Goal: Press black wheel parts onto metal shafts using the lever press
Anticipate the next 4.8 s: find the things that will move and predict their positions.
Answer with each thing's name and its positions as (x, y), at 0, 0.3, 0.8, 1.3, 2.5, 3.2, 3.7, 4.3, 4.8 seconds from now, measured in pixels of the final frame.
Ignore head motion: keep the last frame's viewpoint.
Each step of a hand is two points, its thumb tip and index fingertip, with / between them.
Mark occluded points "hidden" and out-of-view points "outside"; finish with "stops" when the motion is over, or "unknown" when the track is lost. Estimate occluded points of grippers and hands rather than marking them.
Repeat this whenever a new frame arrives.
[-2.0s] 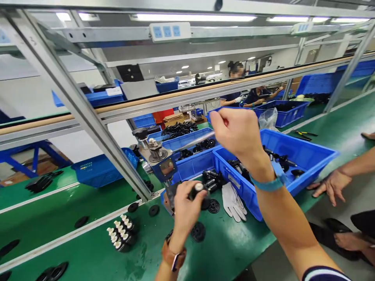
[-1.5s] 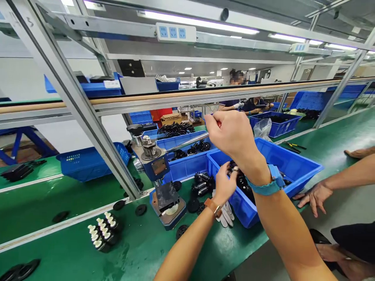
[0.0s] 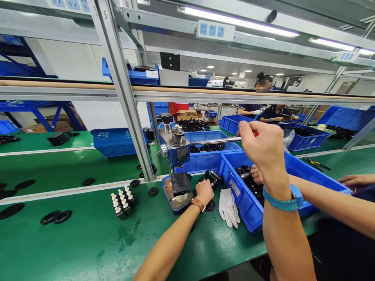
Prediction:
metal press lever with red knob: (220, 140) (222, 141) (222, 142) (224, 149) (220, 165) (211, 138) (216, 139) stops
black wheel and shaft assembly: (207, 178) (206, 178) (208, 183) (183, 184) (180, 177) (242, 189) hidden hidden hidden
black wheel and shaft assembly: hidden hidden hidden (212, 184) (212, 184) (212, 184) (212, 184) (215, 176) (214, 177)
left hand: (210, 189)/(208, 186) (210, 189)/(208, 185) (209, 188)/(209, 187) (189, 182)/(190, 175) (183, 174)/(184, 171) (246, 193)/(251, 189) unknown
right hand: (241, 122)/(240, 139) (241, 124)/(240, 139) (241, 125)/(243, 143) (241, 134)/(239, 147) (243, 164)/(239, 170) (242, 119)/(244, 135) (242, 121)/(248, 138) (243, 126)/(249, 144) (243, 128)/(250, 146)

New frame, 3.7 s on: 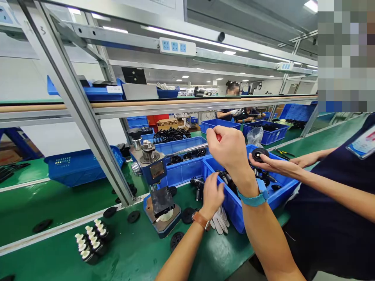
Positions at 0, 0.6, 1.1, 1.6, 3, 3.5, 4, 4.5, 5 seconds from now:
metal press lever with red knob: (190, 149) (189, 152) (191, 152) (193, 153) (202, 171) (202, 171) (187, 132) stops
black wheel and shaft assembly: (199, 192) (200, 184) (199, 185) (166, 205) (161, 194) (159, 193) (156, 212) (165, 236) (165, 241)
right hand: (210, 129)/(218, 145) (211, 134)/(219, 150) (212, 135)/(220, 151) (212, 135)/(221, 152) (217, 168)/(218, 175) (220, 169)/(219, 174) (198, 139)/(213, 117) (157, 255)/(157, 217) (162, 262)/(166, 218)

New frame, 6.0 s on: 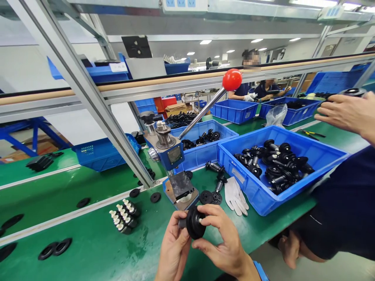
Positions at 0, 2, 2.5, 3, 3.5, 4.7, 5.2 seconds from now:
metal press lever with red knob: (208, 107) (208, 107) (208, 107) (208, 107) (208, 107) (219, 157) (206, 115)
black wheel and shaft assembly: hidden hidden hidden (207, 179) (169, 184) (179, 178) (233, 176)
right hand: (195, 242)/(201, 223) (205, 126)/(208, 124) unknown

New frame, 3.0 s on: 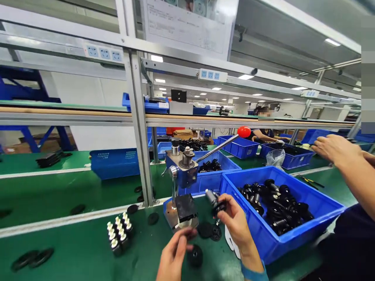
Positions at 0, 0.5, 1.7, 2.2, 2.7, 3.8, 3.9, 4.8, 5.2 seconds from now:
metal press lever with red knob: (220, 147) (220, 147) (228, 184) (223, 148) (221, 145) (221, 145) (221, 145) (228, 183) (225, 171)
black wheel and shaft assembly: (216, 203) (179, 202) (187, 199) (238, 205) hidden hidden hidden hidden hidden
black wheel and shaft assembly: (222, 212) (222, 212) (222, 212) (222, 212) (222, 212) (185, 208) (183, 199) (185, 199) (188, 202)
right hand: (217, 210)/(218, 199) (231, 175)/(237, 160) (252, 183)/(245, 189) (237, 124)/(240, 141) (244, 148)/(229, 150) (209, 184)/(209, 179) (222, 161)/(229, 150) (246, 179)/(253, 203) (241, 161)/(252, 183)

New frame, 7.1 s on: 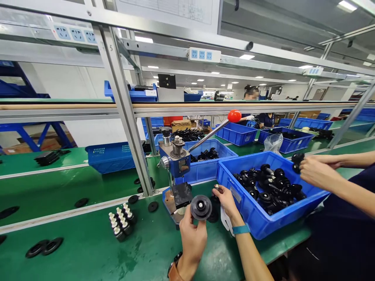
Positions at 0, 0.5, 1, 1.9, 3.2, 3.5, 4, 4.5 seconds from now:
metal press lever with red knob: (212, 133) (212, 133) (212, 134) (223, 171) (215, 132) stops
black wheel and shaft assembly: (201, 208) (196, 212) (180, 191) (181, 188) (182, 214) (187, 224) (188, 230) (249, 178)
left hand: (205, 208)/(203, 204) (202, 216)/(198, 210) (181, 189)/(175, 189) (183, 184)/(179, 188) (172, 215)/(174, 212) (177, 225)/(179, 218) (180, 231)/(179, 224) (189, 225)/(189, 222)
right hand: (211, 186)/(212, 187) (215, 175)/(216, 169) (235, 99)/(228, 107) (240, 169)/(240, 181) (211, 192)/(213, 172) (182, 245)/(184, 208) (190, 249)/(186, 210) (243, 181)/(249, 170)

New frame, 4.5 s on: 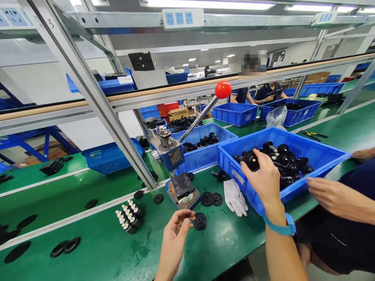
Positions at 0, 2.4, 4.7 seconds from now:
metal press lever with red knob: (203, 114) (217, 158) hidden
black wheel and shaft assembly: (220, 176) (181, 179) hidden
left hand: (190, 215)/(192, 212) (182, 175)/(183, 176) unknown
right hand: (243, 164)/(249, 152) (238, 153)/(236, 162) unknown

